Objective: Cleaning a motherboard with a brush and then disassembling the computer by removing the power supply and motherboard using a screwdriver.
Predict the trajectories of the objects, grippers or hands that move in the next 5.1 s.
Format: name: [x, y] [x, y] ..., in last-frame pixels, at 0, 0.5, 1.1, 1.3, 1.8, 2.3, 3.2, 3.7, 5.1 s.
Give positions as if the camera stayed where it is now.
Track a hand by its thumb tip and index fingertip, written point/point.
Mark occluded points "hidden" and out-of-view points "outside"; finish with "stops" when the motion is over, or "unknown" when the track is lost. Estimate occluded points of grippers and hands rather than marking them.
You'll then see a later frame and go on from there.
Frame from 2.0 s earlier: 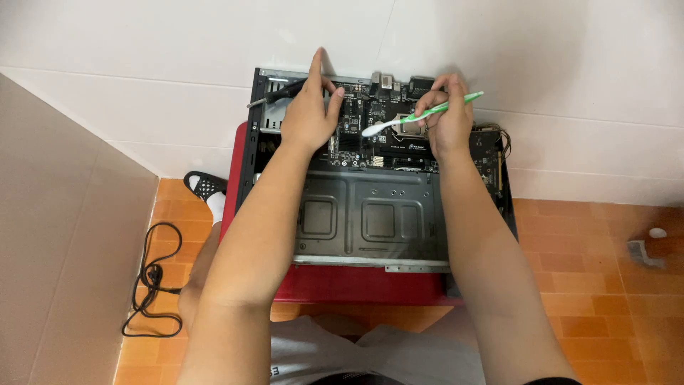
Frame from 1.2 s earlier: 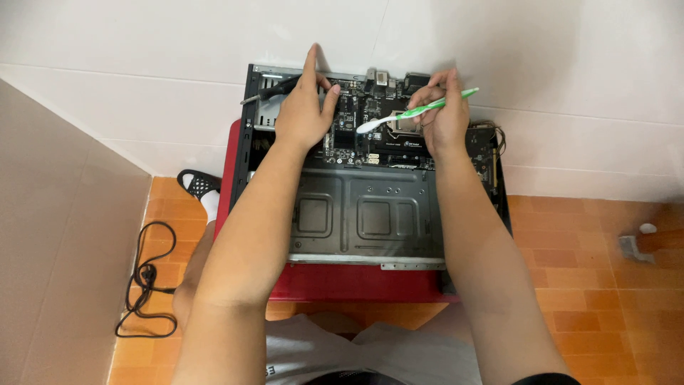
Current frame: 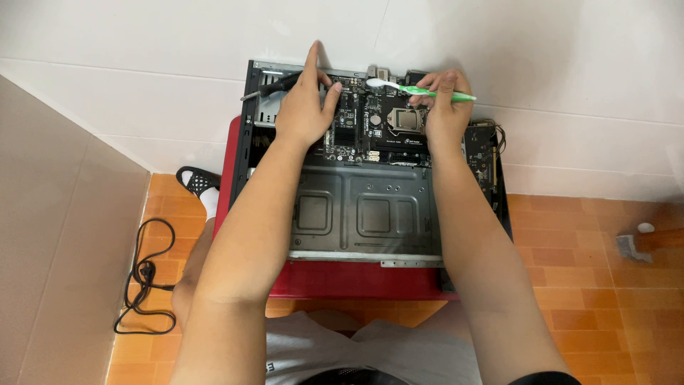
green and white toothbrush: [421, 91] [419, 110] [421, 109] [415, 110] [415, 98] [416, 96] [413, 97] [419, 114] [417, 98]
right hand: [452, 74]/[436, 88] [461, 71]/[436, 90] [469, 73]/[438, 93] [456, 71]/[429, 91] [452, 72]/[432, 91] [450, 71]/[433, 88] [444, 77]/[422, 100] [471, 77]/[439, 110] [461, 77]/[433, 103]

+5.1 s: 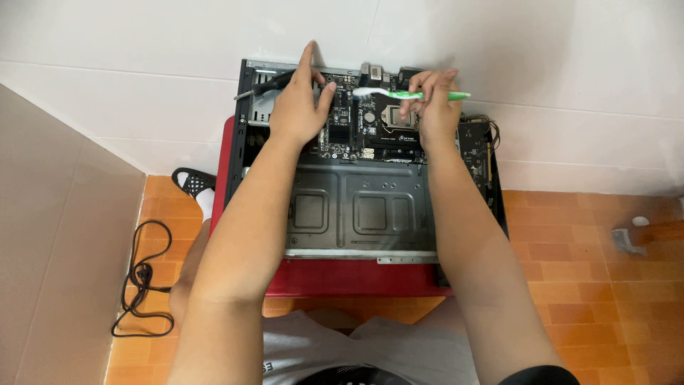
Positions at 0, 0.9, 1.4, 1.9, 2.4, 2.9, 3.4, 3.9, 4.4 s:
left hand: [329, 86]/[308, 43] [328, 88]/[310, 44] [328, 86]/[311, 42] [359, 152]/[383, 148] [390, 296]/[444, 272] [277, 206]/[316, 205] [397, 279]/[445, 277] [505, 319]/[543, 328] [340, 65]/[369, 87]
right hand: [455, 73]/[428, 100] [464, 75]/[429, 97] [460, 71]/[427, 89] [465, 71]/[432, 84] [454, 71]/[428, 84] [454, 73]/[426, 88] [453, 73]/[427, 86] [455, 72]/[427, 88] [458, 73]/[428, 95]

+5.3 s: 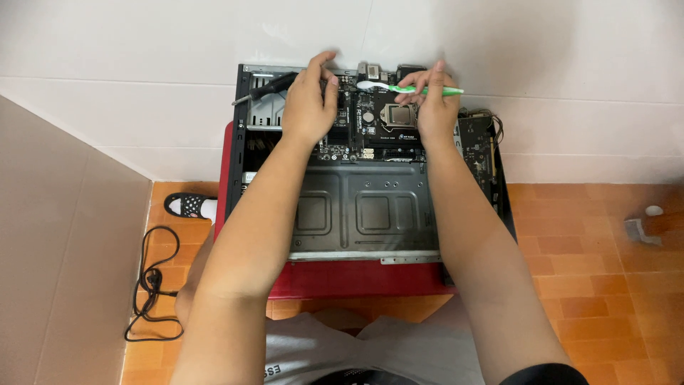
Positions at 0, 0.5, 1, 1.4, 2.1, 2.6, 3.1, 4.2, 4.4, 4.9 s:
green and white toothbrush: [410, 89] [426, 80] [408, 80] [413, 83] [422, 80] [410, 85] [416, 87] [415, 86] [418, 84] [422, 86]
right hand: [443, 66]/[418, 92] [442, 64]/[447, 60] [421, 68]/[418, 73] [434, 68]/[431, 69] [447, 66]/[438, 63] [432, 68]/[424, 70] [437, 68]/[430, 66] [442, 65]/[431, 59] [445, 63]/[436, 63] [445, 64]/[436, 66]

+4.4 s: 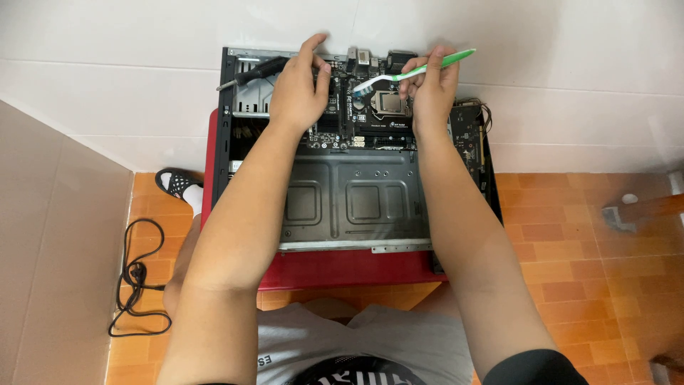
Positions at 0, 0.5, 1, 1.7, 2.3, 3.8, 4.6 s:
green and white toothbrush: [415, 72] [419, 74] [425, 76] [423, 76] [413, 61] [506, 196] [469, 224]
black-handled screwdriver: [252, 75] [252, 75] [252, 75] [252, 75] [252, 75] [278, 59] [300, 49]
left hand: [323, 69]/[323, 36] [326, 70]/[325, 37] [325, 71]/[323, 36] [327, 70]/[331, 45] [281, 44]/[286, 29] [283, 66]/[284, 49] [307, 45]/[301, 33]
right hand: [442, 50]/[432, 50] [442, 51]/[432, 54] [450, 54]/[441, 55] [469, 60]/[438, 59] [450, 52]/[435, 58] [512, 209]/[511, 198] [486, 240]/[476, 225]

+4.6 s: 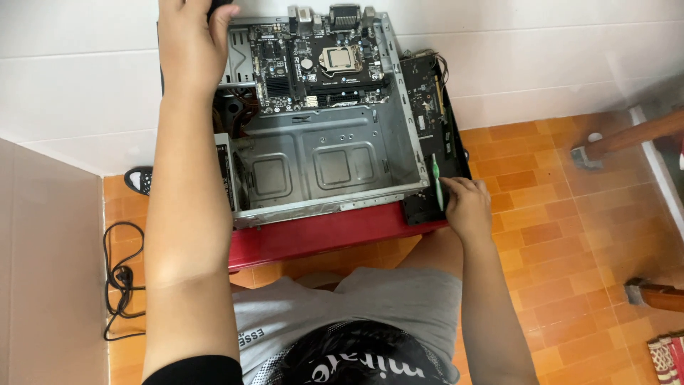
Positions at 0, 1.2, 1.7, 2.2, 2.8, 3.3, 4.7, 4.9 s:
green and white toothbrush: [437, 182] [408, 186] stops
black-handled screwdriver: [218, 4] [226, 264] [223, 256] [225, 254] [215, 252] stops
left hand: [231, 4]/outside [229, 278]/[239, 253] [245, 269]/[241, 244] [243, 268]/[243, 246] [235, 257]/[246, 241] [229, 251]/[249, 249] [222, 241]/[245, 240] [223, 242]/[247, 242]
right hand: [455, 194]/[443, 181] [241, 226]/[200, 162] [239, 218]/[197, 154] [240, 218]/[195, 156] [240, 218]/[195, 158] stops

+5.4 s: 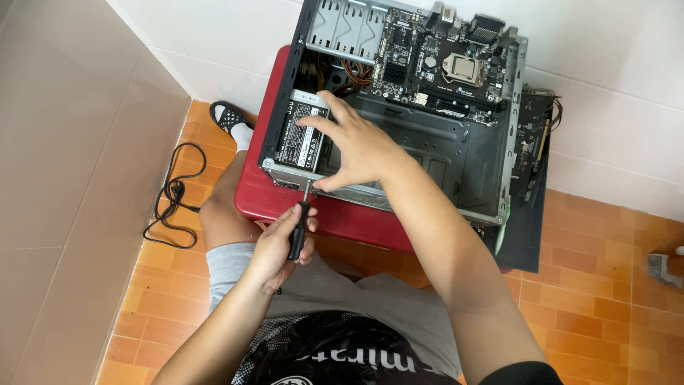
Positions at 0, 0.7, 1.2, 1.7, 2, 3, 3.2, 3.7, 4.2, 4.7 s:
black-handled screwdriver: [300, 219] [299, 219] [300, 220] [300, 220] [299, 221] [299, 220] [298, 221] [298, 221] [294, 220] [345, 271]
left hand: [294, 203]/[312, 208] [288, 199]/[315, 209] [288, 203]/[314, 214] [289, 201]/[312, 214] [294, 202]/[309, 211] [290, 197]/[309, 209] [287, 197]/[309, 207] [291, 198]/[311, 209] [287, 197]/[308, 207] [351, 286]/[348, 278]
right hand: [317, 190]/[300, 121] [318, 189]/[300, 121] [317, 191]/[300, 122] [317, 191]/[299, 123] [317, 191]/[299, 122] [315, 188]/[295, 133] [315, 190]/[297, 164] [314, 185]/[311, 184] [304, 182]/[312, 180] [306, 179]/[311, 176]

